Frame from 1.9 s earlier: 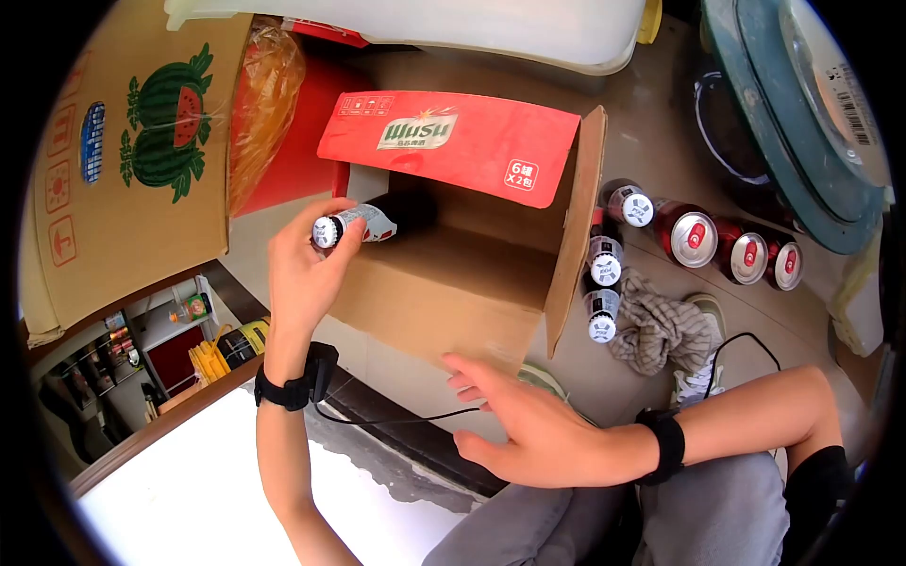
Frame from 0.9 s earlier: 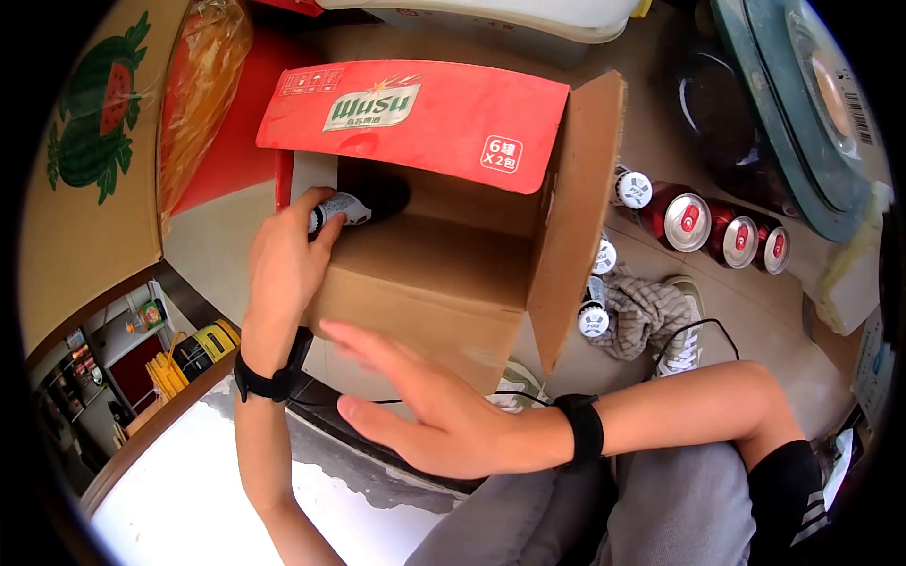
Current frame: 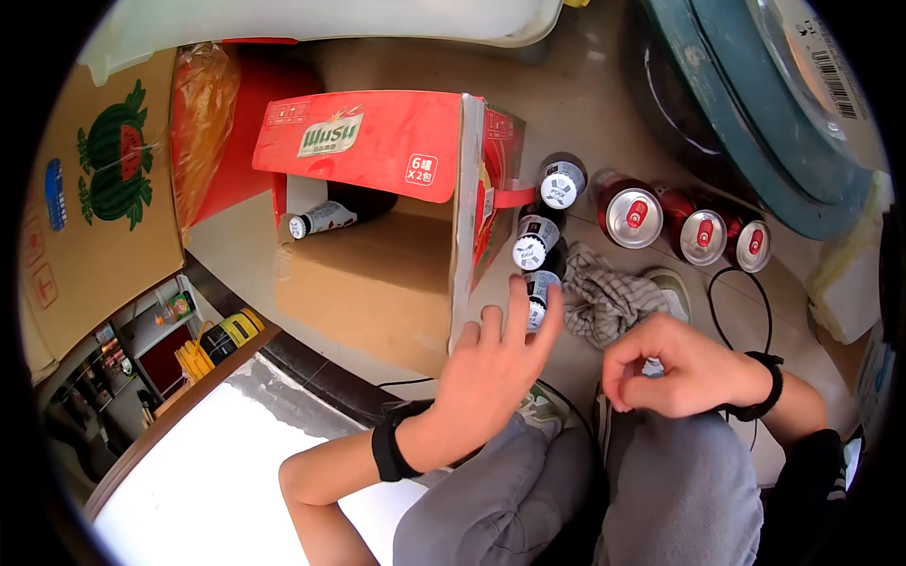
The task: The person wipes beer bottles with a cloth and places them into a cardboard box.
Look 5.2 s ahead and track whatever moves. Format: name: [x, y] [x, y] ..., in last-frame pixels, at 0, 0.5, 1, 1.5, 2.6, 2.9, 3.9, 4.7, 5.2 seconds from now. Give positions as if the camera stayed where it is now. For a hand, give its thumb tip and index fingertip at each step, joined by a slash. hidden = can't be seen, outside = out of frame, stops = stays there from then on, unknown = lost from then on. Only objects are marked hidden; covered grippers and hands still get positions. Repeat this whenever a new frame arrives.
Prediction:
dark beer bottle with white label: [542, 287] [549, 293] [430, 475] [264, 395] [356, 234] [365, 226] stops
dark beer bottle with white label: [537, 233] [537, 233] [537, 233] [537, 233] [537, 233] [537, 233] [537, 233] [546, 235] [560, 266]
left hand: [513, 339]/[537, 297] [540, 344]/[551, 310] [382, 544]/[339, 492] [222, 466]/[188, 423] [340, 254]/[344, 226] [353, 246]/[355, 223] [339, 223]/[322, 198] [517, 282]/[538, 217] [551, 304]/[536, 272]
right hand: [624, 396]/[620, 404] [611, 365]/[606, 364] [555, 529]/[570, 505] [416, 545]/[308, 466] [336, 366]/[352, 254] [347, 376]/[352, 260] [483, 528]/[424, 490] [604, 308]/[574, 301] [585, 307]/[582, 251]

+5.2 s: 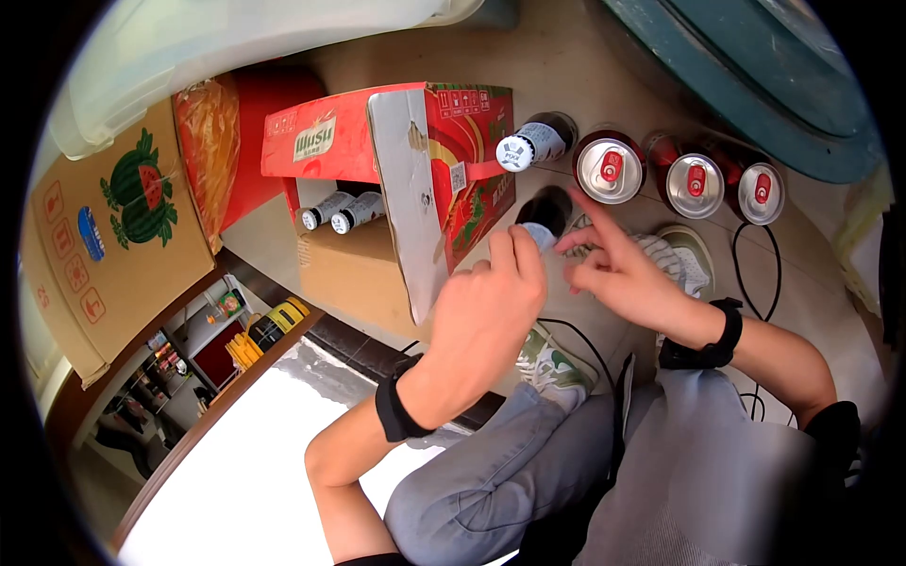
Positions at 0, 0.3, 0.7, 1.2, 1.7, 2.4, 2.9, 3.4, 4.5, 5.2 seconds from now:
dark beer bottle with white label: [537, 229] [473, 434] [302, 442] [334, 283] [366, 242] [392, 225] [395, 215] stops
dark beer bottle with white label: [538, 141] [538, 141] [538, 141] [538, 141] [538, 141] [538, 141] [538, 141] [538, 141] [538, 144] [540, 194]
left hand: [533, 269]/[513, 237] [452, 478]/[445, 441] [266, 521]/[228, 497] [313, 333]/[284, 306] [351, 266]/[330, 245] [373, 247]/[362, 228] [377, 237]/[366, 214] [387, 336]/[373, 328] [535, 189]/[533, 133] [532, 251]/[523, 205]
right hand: [572, 270]/[570, 212] [546, 408]/[513, 366] [398, 491]/[314, 410] [382, 393]/[379, 272] [388, 352]/[386, 253] [377, 334]/[378, 238] [381, 355]/[362, 256] [519, 378]/[498, 364] [530, 248]/[541, 144] [541, 289]/[541, 194]

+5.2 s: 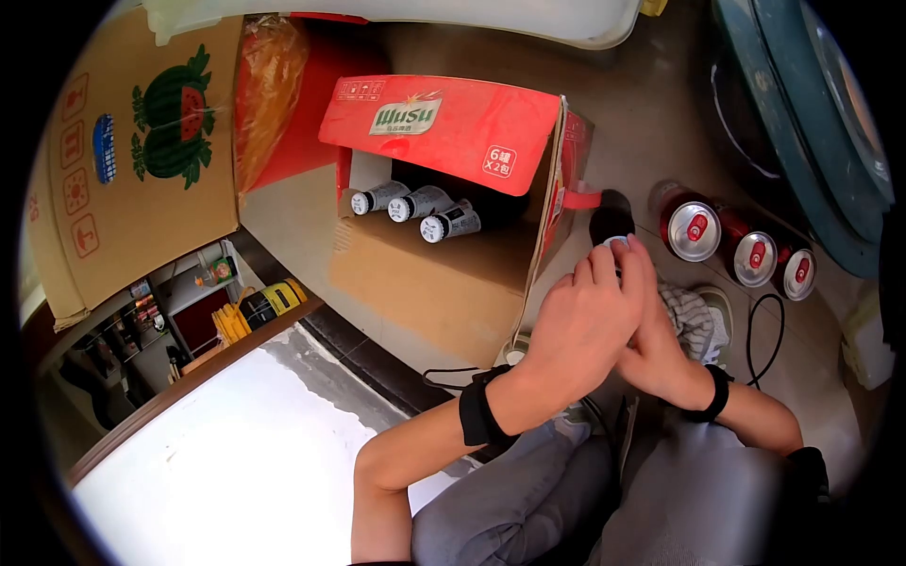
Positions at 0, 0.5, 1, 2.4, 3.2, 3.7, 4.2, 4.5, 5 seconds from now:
dark beer bottle with white label: [613, 235] [532, 439] [367, 463] [452, 288] [502, 242] [481, 245] [472, 261] stops
striped beige cloth: [687, 316] [687, 316] [687, 316] [687, 316] [629, 305] [631, 324] [737, 363] [267, 87] [343, 117]
red Wusu cardboard box: [453, 209] [453, 209] [453, 209] [453, 209] [453, 209] [453, 209] [426, 212] [456, 191] [436, 205]
left hand: [610, 289]/[616, 244] [517, 485]/[497, 439] [229, 510]/[237, 481] [423, 333]/[386, 313] [497, 267]/[478, 250] [481, 272]/[471, 254] [374, 224]/[425, 192] [343, 167]/[372, 142] [300, 194]/[339, 146]
right hand: [605, 327]/[632, 238] [603, 417]/[576, 360] [473, 445]/[445, 365] [494, 443]/[481, 319] [635, 365]/[639, 336] [663, 353]/[664, 325] unknown

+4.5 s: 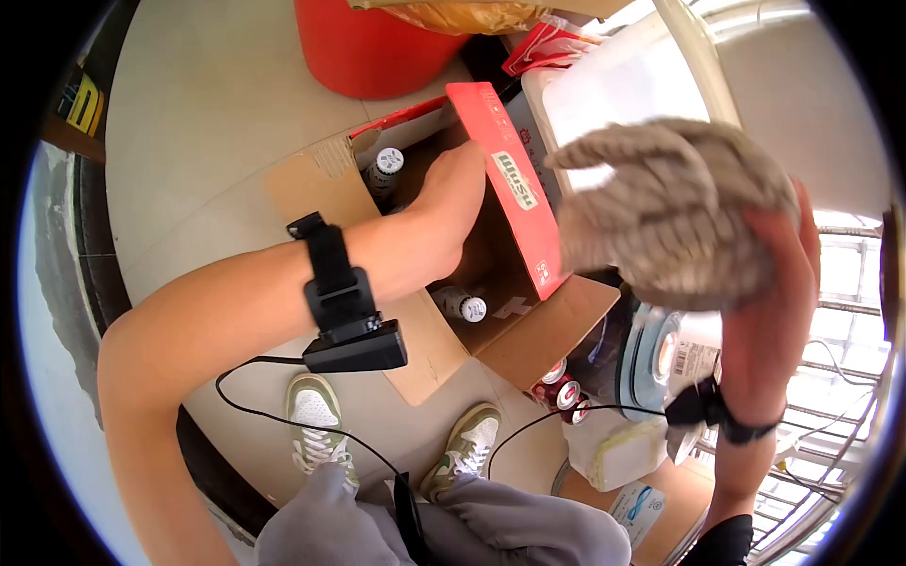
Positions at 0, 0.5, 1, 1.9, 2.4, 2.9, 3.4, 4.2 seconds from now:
striped beige cloth: [672, 212] [454, 96] [490, 110] [522, 68] [525, 107] [518, 143] [604, 292] [555, 223]
left hand: [480, 154]/[492, 164] [443, 112]/[482, 134] [430, 112]/[466, 137] [493, 144]/[513, 157] [492, 142]/[511, 159] [467, 168]/[482, 179] [484, 166]/[495, 175] [490, 182]/[499, 188]
right hand: [757, 209]/[749, 168] [480, 108]/[472, 59] [529, 190]/[527, 127] [582, 52]/[564, 49] [532, 117]/[525, 74] [549, 259]/[516, 199] [623, 282]/[608, 276] [549, 214]/[539, 187]

